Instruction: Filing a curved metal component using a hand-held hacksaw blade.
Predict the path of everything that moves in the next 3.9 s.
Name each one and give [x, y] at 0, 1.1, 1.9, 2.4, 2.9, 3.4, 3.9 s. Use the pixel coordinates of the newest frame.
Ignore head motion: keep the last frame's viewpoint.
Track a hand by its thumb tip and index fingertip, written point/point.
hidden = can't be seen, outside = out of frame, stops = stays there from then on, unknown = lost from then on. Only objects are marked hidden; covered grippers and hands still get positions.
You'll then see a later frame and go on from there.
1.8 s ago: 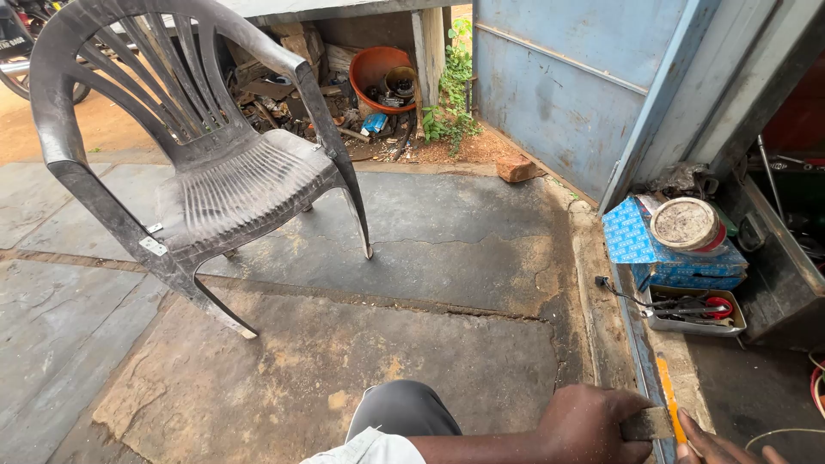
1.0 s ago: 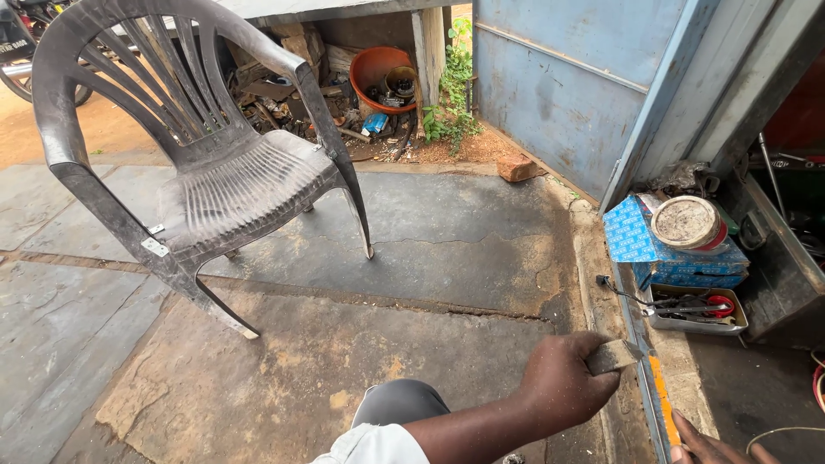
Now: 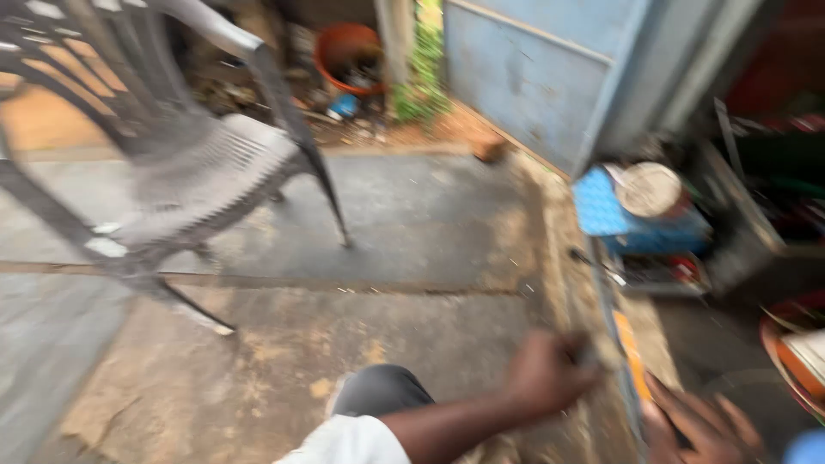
curved metal brake shoe: [583, 352] [589, 374] [558, 305] [575, 325] [588, 359] [584, 354] [583, 353]
orange hacksaw blade: [635, 365] [629, 360] [648, 373] [646, 365] [632, 351] [619, 347] [617, 347]
left hand: [601, 372]/[588, 360] [593, 391]/[605, 362] [569, 324]/[564, 317] [584, 345]/[577, 341] [597, 379]/[596, 363] [599, 370]/[584, 360] [586, 370]/[577, 356]
right hand: [651, 409]/[652, 378] [637, 400]/[641, 364] [676, 408]/[654, 375] [676, 416]/[654, 386] [644, 396]/[638, 364] [633, 389]/[622, 391] [623, 383]/[607, 399]

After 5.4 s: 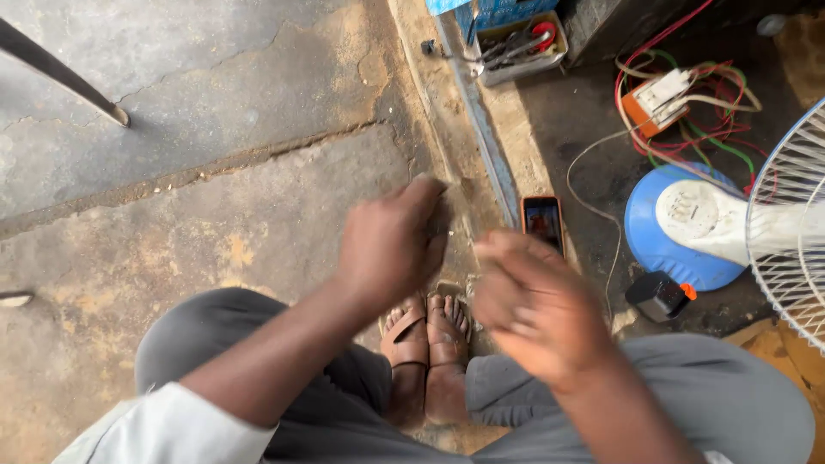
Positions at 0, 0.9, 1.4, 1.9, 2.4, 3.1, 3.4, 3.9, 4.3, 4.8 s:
curved metal brake shoe: [442, 209] [444, 214] [430, 205] [442, 212] [435, 208] [440, 227] [431, 213] [433, 232] [427, 225] [437, 225]
orange hacksaw blade: hidden [463, 192] [459, 189] [456, 193] [449, 197] [458, 186] [449, 193] [445, 194] [437, 210] [451, 209]
left hand: [439, 212]/[437, 201] [436, 225]/[434, 205] [432, 218]/[425, 199] [441, 226]/[434, 209] [437, 209]/[430, 211] [447, 223]/[435, 227] [434, 220]/[421, 221] [439, 233]/[422, 238] [433, 230]/[418, 233] [440, 229]/[430, 226]
right hand: [516, 249]/[509, 269] [485, 251]/[483, 195] [497, 262]/[484, 203] [492, 267]/[481, 207] [472, 266]/[474, 208] [467, 275]/[470, 201] [456, 287]/[469, 212] [460, 278]/[466, 215] [444, 298]/[461, 233] [465, 287]/[474, 219]

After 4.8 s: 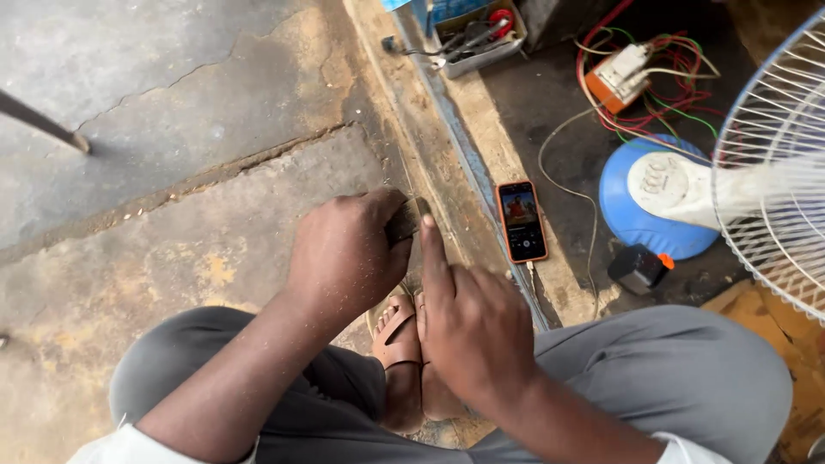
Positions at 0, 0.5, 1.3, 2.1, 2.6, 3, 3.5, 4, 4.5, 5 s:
curved metal brake shoe: [404, 220] [413, 215] [419, 214] [423, 213] [427, 222] [424, 218] [427, 222] [446, 236] [445, 239] [436, 237]
orange hacksaw blade: [416, 204] [432, 181] [447, 169] [510, 246] [483, 295] [488, 298] [490, 306] [496, 290] [496, 292] [497, 299]
left hand: [407, 225]/[397, 223] [405, 226]/[394, 226] [408, 227]/[407, 211] [435, 236]/[427, 219] [428, 242]/[420, 209] [430, 242]/[426, 208] [428, 247]/[426, 203] [434, 254]/[433, 225] stops
right hand: [439, 281]/[439, 211] [463, 258]/[460, 195] [467, 239]/[468, 173] [502, 215]/[523, 144] [466, 254]/[461, 195] [467, 257]/[461, 200] [469, 259]/[462, 211] [475, 239]/[474, 187] [475, 242]/[469, 190] [468, 257]/[457, 205]

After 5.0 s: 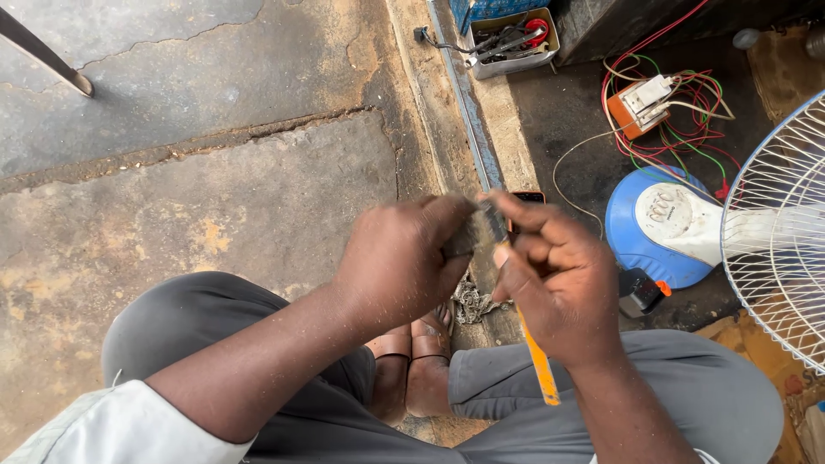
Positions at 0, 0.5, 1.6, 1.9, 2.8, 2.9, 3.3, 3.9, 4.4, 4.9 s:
curved metal brake shoe: [464, 235] [459, 224] [458, 219] [455, 218] [470, 225] [484, 240] [476, 240] [475, 238] [471, 225] [465, 221]
left hand: [460, 255]/[462, 218] [458, 248]/[459, 213] [459, 247]/[464, 204] [455, 245]/[464, 203] [468, 251]/[468, 225] [466, 256]/[478, 213] [470, 259]/[479, 217] [471, 255]/[471, 222] [473, 251]/[469, 230] [476, 249]/[470, 222]
right hand: [498, 258]/[492, 206] [496, 264]/[491, 213] [496, 248]/[497, 190] [494, 251]/[495, 190] [504, 252]/[508, 198] [506, 247]/[512, 194] [506, 244]/[510, 195] [505, 253]/[504, 202] stops

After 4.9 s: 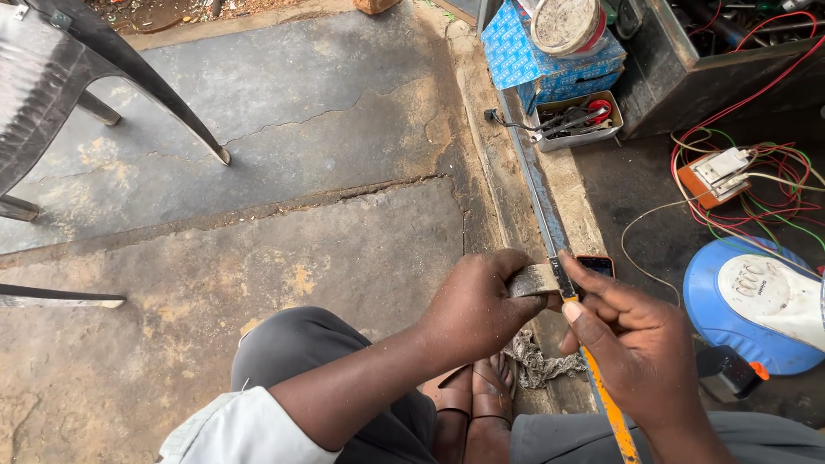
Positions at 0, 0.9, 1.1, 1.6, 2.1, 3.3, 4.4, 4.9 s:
curved metal brake shoe: [532, 281] [542, 292] [536, 286] [535, 286] [538, 297] [526, 281] [533, 285] [536, 287]
right hand: [572, 316]/[567, 264] [570, 316]/[563, 266] [573, 314]/[571, 264] [572, 315]/[573, 264] [579, 311]/[578, 261] [576, 311]/[577, 259] [581, 306]/[584, 256] [582, 303]/[583, 248]

